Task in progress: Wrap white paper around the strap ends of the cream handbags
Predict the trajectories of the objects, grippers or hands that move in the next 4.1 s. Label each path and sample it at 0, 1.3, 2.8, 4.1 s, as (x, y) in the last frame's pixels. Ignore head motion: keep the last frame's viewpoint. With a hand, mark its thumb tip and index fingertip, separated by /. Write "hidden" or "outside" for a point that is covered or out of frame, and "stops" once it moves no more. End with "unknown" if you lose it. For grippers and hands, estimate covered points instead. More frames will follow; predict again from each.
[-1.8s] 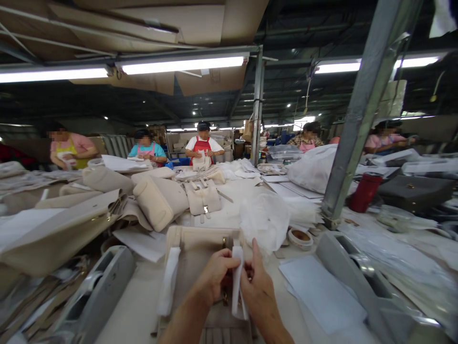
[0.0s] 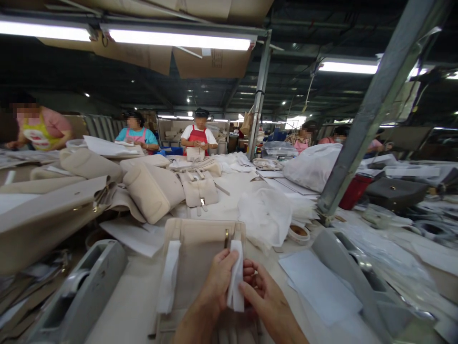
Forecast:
right hand: (239, 281)/(240, 264) (236, 243)/(236, 254) unknown

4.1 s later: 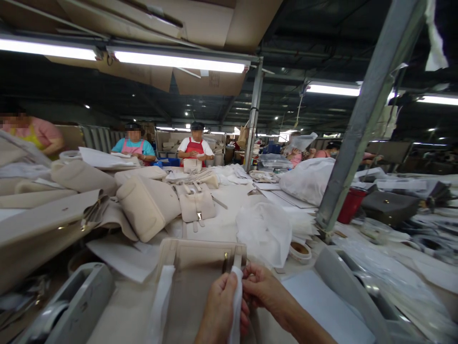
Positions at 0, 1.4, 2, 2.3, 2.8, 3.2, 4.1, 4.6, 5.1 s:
white paper-wrapped handbag strap end: (235, 301) (235, 294) (235, 289) (238, 283) (239, 287) (244, 326) (234, 323) (237, 330) (235, 330)
left hand: (237, 266)/(244, 286) (235, 266)/(226, 272) (233, 277)/(236, 266) (236, 289)/(235, 263) (239, 284)/(239, 268) (242, 307)/(243, 320) (240, 325)/(245, 337) (250, 333)/(246, 341) (248, 333)/(246, 342)
right hand: (238, 284)/(243, 281) (233, 269)/(232, 274) unknown

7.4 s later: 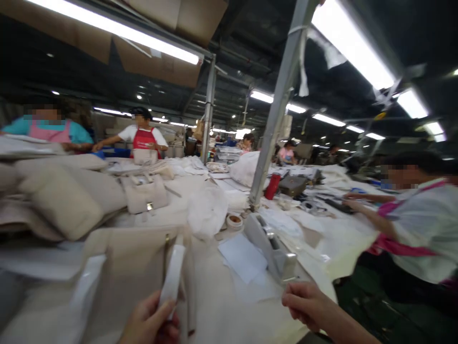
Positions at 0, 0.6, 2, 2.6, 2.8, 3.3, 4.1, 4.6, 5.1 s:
white paper-wrapped handbag strap end: hidden (173, 281) (171, 279) (169, 278) (168, 277) (169, 274) (169, 276) (167, 280) (169, 272)
right hand: (280, 299)/(287, 306) (174, 306)/(177, 314) (168, 298)/(164, 283) (159, 298)/(159, 290) (157, 301)/(151, 295) (159, 287)/(158, 282) (159, 288)/(156, 283) (158, 291)/(156, 288) (154, 288)/(153, 290)

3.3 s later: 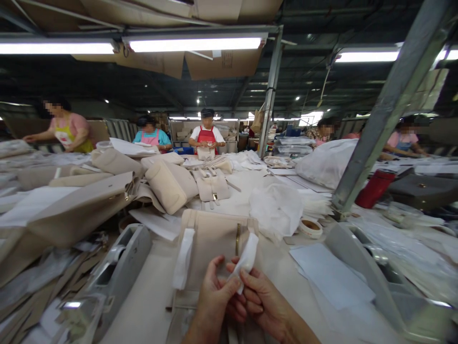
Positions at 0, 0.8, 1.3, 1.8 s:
left hand: (240, 273)/(223, 258) (239, 282)/(236, 283) (232, 275)/(230, 288) (232, 296)/(240, 284)

